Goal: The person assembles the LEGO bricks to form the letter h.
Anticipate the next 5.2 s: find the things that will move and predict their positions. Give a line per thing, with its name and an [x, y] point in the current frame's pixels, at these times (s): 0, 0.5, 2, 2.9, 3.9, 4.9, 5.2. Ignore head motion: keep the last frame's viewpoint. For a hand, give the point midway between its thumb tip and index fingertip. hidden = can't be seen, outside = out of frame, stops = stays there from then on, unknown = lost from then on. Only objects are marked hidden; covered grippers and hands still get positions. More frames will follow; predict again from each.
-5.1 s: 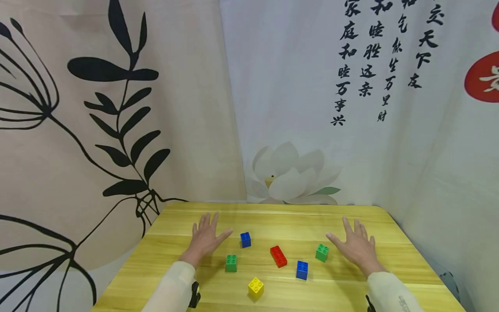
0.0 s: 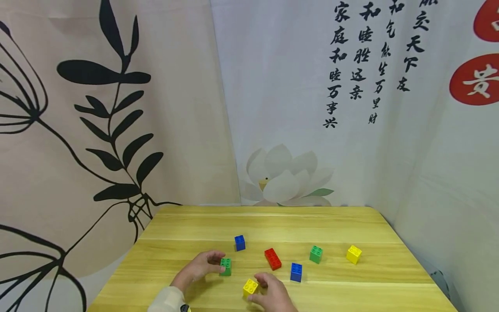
yellow square brick: [250, 289] [251, 284] [253, 277] [254, 277] [253, 278] [252, 282] [253, 282]
green square brick: [226, 267] [226, 267] [226, 264] [230, 258] [245, 259] [253, 268] [253, 268]
left hand: [221, 261] [220, 262] [220, 261] [225, 254] [240, 256] [247, 265] [248, 264]
right hand: [245, 285] [248, 282] [251, 274] stops

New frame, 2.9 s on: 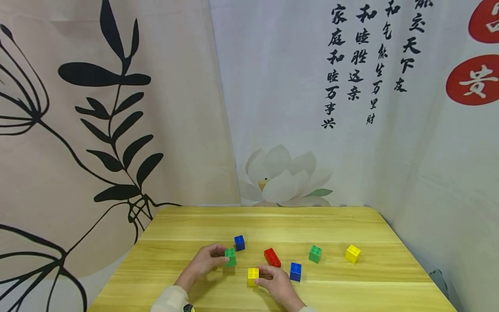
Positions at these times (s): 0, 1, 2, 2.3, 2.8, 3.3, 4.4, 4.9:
green square brick: [230, 257] [244, 259] [252, 268] [253, 268] [253, 269] [253, 269] [250, 265] [250, 264]
left hand: [225, 254] [239, 255] [247, 264] [247, 264] [247, 266] [247, 266] [245, 261] [244, 256]

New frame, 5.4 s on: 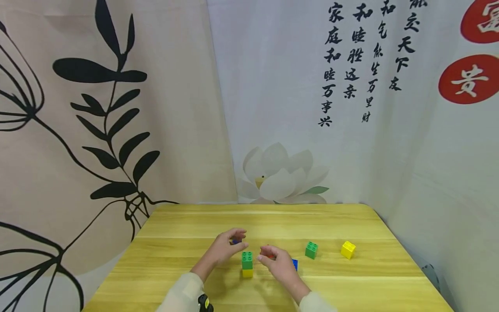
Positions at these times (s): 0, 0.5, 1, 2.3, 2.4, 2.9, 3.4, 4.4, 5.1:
left hand: [243, 237] [258, 224] [280, 231] [285, 262] [285, 262] [288, 263] stops
right hand: [254, 252] [275, 234] [299, 228] [314, 243] [313, 244] [311, 246] [310, 247] [306, 246] [300, 249]

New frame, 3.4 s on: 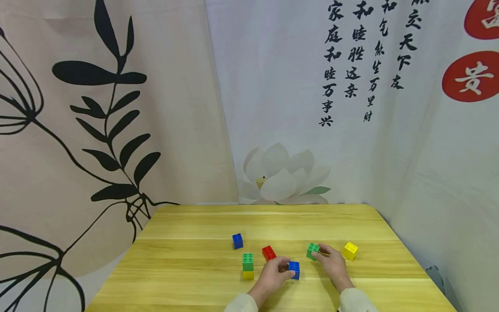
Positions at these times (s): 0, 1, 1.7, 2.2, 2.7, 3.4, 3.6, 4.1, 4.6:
green square brick: [313, 251] [309, 251] [303, 253] [299, 257] [295, 262] stops
right hand: [311, 248] [307, 248] [301, 250] [297, 254] [292, 258] stops

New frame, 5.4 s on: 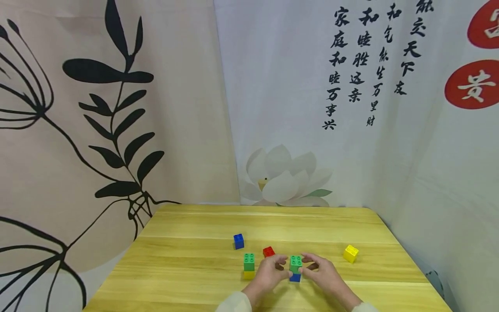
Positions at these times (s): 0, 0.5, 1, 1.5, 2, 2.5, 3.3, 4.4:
left hand: [287, 265] [283, 247] [265, 229] [247, 227] [237, 234] [236, 241] [235, 245] [244, 257]
right hand: [294, 260] [300, 248] [295, 236] [274, 233] [262, 252] [266, 258] stops

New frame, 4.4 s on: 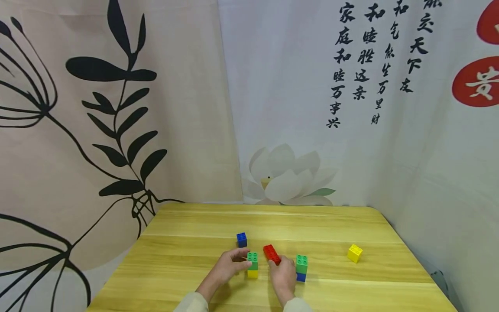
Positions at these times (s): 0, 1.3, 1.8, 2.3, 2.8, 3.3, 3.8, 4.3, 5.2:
yellow square brick: [253, 274] [260, 273] [269, 273] [277, 274] [281, 275] stops
green square brick: [253, 261] [260, 260] [269, 260] [278, 261] [282, 262] [283, 264] stops
long red brick: [272, 255] [276, 232] [294, 233] [296, 241] [294, 249] [292, 253] stops
left hand: [247, 256] [255, 257] [264, 257] [273, 258] [277, 258] [278, 258] stops
right hand: [270, 258] [274, 236] [294, 235] [296, 242] [293, 248] [292, 252] stops

